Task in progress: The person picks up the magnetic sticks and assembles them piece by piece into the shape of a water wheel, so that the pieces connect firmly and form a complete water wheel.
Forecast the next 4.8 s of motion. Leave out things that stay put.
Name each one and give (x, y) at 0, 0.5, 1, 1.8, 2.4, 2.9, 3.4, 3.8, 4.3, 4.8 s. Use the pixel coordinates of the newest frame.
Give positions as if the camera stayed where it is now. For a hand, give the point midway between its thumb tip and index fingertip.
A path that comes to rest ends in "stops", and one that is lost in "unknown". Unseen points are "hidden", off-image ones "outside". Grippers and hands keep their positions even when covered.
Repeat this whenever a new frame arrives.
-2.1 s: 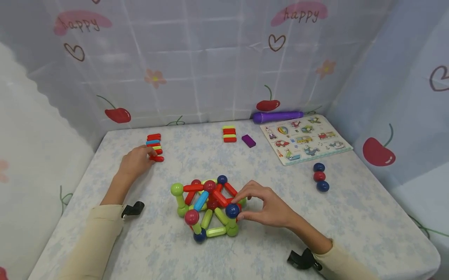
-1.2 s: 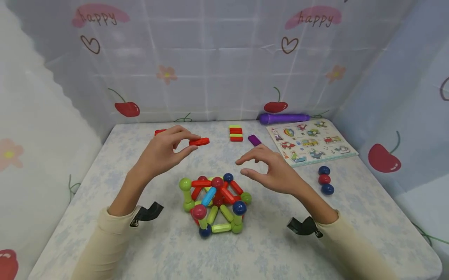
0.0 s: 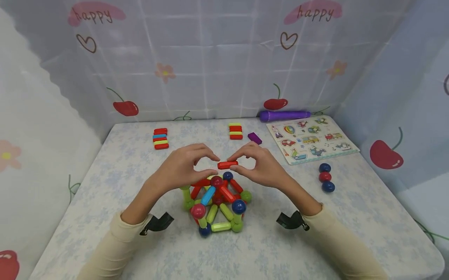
red magnetic stick: (227, 165) (230, 176) (231, 178) (232, 177) stops
red magnetic stick: (161, 146) (161, 146) (162, 148) (164, 149) (184, 139) (231, 159) (248, 181) (247, 188) stops
left hand: (219, 170) (216, 182) (187, 154) (163, 152) (184, 142) (231, 161) (251, 182) (250, 190) (246, 181) (230, 178)
right hand: (232, 166) (235, 176) (237, 178) (237, 178) (241, 174) (256, 159) (261, 158) (260, 160) (266, 155) (321, 159)

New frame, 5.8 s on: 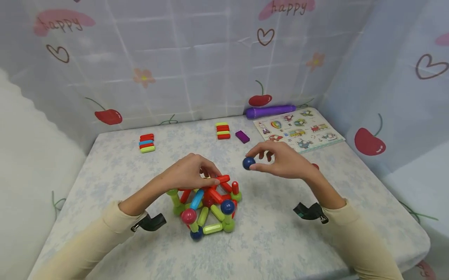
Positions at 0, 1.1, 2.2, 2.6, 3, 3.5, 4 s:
dark blue magnetic ball: (249, 163) (235, 178) stops
lime green magnetic stick: (147, 149) (147, 149) (148, 149) (148, 155) (146, 161) (154, 152) (172, 186)
left hand: (221, 182) (221, 183) (152, 151) (150, 157) (149, 163) (157, 156) (174, 185)
right hand: (252, 164) (237, 179) stops

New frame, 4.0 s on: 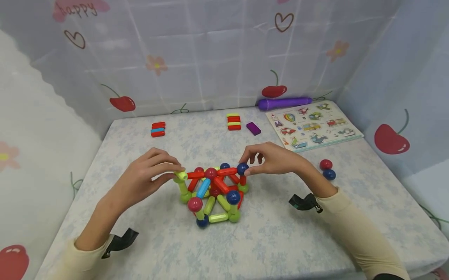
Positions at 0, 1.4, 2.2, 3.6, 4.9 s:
lime green magnetic stick: (180, 175) (186, 194) stops
red magnetic stick: (159, 134) (159, 134) (158, 135) (168, 142) (213, 201)
left hand: (182, 174) (185, 190) (156, 138) (170, 145) (215, 204)

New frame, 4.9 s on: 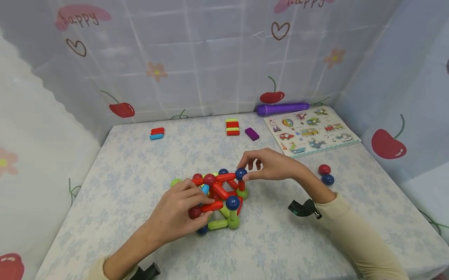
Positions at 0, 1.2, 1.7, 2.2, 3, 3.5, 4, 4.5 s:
light blue magnetic stick: (157, 137) (157, 137) (157, 137) (157, 137) (159, 145) (176, 144) (213, 160) (230, 183)
left hand: (214, 210) (215, 211) (179, 157) (154, 140) (160, 147) (178, 147) (214, 164) (230, 183)
right hand: (244, 176) (236, 206) (242, 178) (243, 178) (243, 180) (244, 178) stops

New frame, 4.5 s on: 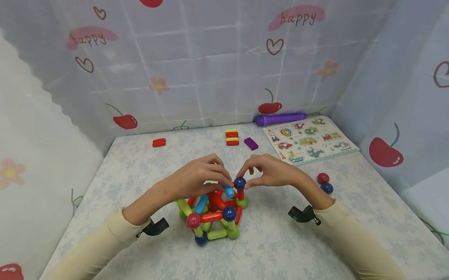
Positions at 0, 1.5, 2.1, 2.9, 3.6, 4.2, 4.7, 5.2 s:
magnetic stick and ball wheel structure: (210, 212) (210, 212) (210, 212) (210, 212) (209, 210) (215, 191) (219, 177) (219, 177)
red magnetic stick: (224, 186) (224, 186) (224, 186) (224, 186) (224, 187) (228, 171) (232, 158) (232, 159)
red magnetic stick: (241, 194) (241, 194) (241, 194) (241, 194) (241, 195) (244, 180) (247, 167) (247, 168)
dark blue magnetic ball: (240, 184) (240, 183) (238, 184) (238, 184) (239, 184) (243, 170) (246, 157) (246, 158)
lime green magnetic stick: (184, 207) (184, 207) (184, 207) (184, 207) (182, 208) (190, 185) (196, 171) (196, 172)
red magnetic stick: (211, 217) (211, 217) (211, 217) (211, 217) (210, 217) (213, 196) (219, 180) (219, 181)
light blue magnetic stick: (229, 191) (232, 200) (233, 202) (233, 199) (234, 198) (237, 181) (240, 167) (240, 168)
left hand: (229, 190) (234, 197) (236, 199) (182, 184) (185, 216) (190, 196) (198, 180) (198, 180)
right hand: (243, 184) (243, 182) (242, 183) (242, 185) (241, 202) (246, 189) (247, 175) (245, 175)

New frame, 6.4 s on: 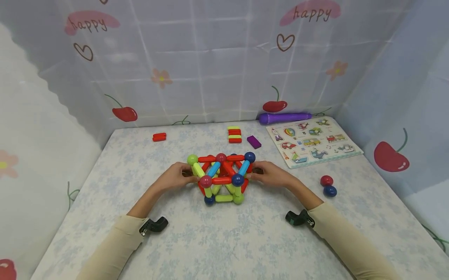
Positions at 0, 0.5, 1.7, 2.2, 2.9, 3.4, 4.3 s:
magnetic stick and ball wheel structure: (222, 177) (222, 177) (221, 171) stops
red magnetic stick: (236, 158) (236, 157) (236, 158) (237, 160) (239, 163) (239, 169) (239, 178)
dark blue magnetic ball: (250, 157) (250, 157) (251, 157) (253, 159) (254, 163) (255, 168) (256, 177)
lime green magnetic stick: (199, 170) (199, 170) (197, 173) (198, 175) (198, 179) (198, 183) (200, 191)
red magnetic stick: (222, 180) (222, 181) (221, 185) (223, 188) (223, 192) (223, 194) (224, 197)
light blue magnetic stick: (244, 168) (244, 168) (244, 170) (246, 173) (247, 176) (247, 181) (246, 187)
left hand: (200, 179) (200, 177) (201, 170) stops
right hand: (250, 177) (248, 175) (248, 169) (250, 169) (249, 164) stops

